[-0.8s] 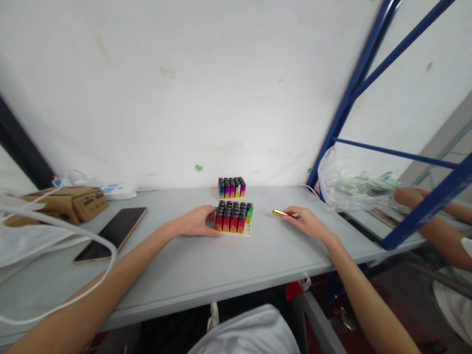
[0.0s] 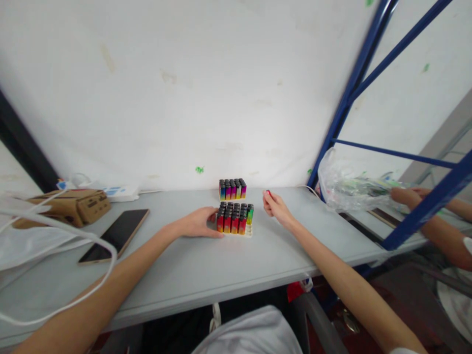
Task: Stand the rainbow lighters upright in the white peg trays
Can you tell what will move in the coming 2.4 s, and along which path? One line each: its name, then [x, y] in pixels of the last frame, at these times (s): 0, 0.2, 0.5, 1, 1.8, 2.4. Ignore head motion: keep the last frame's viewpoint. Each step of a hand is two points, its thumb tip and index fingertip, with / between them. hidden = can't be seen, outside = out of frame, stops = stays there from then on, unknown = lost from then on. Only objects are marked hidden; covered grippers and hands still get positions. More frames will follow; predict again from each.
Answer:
red and yellow gradient lighter: [268, 200] [268, 203] [268, 203] [259, 216] [251, 219] [251, 217]
right hand: [263, 191]/[267, 203] [258, 199]/[267, 211] [258, 199]/[264, 210] [254, 211]/[262, 220] [247, 228]/[259, 233] [256, 215]/[265, 223]

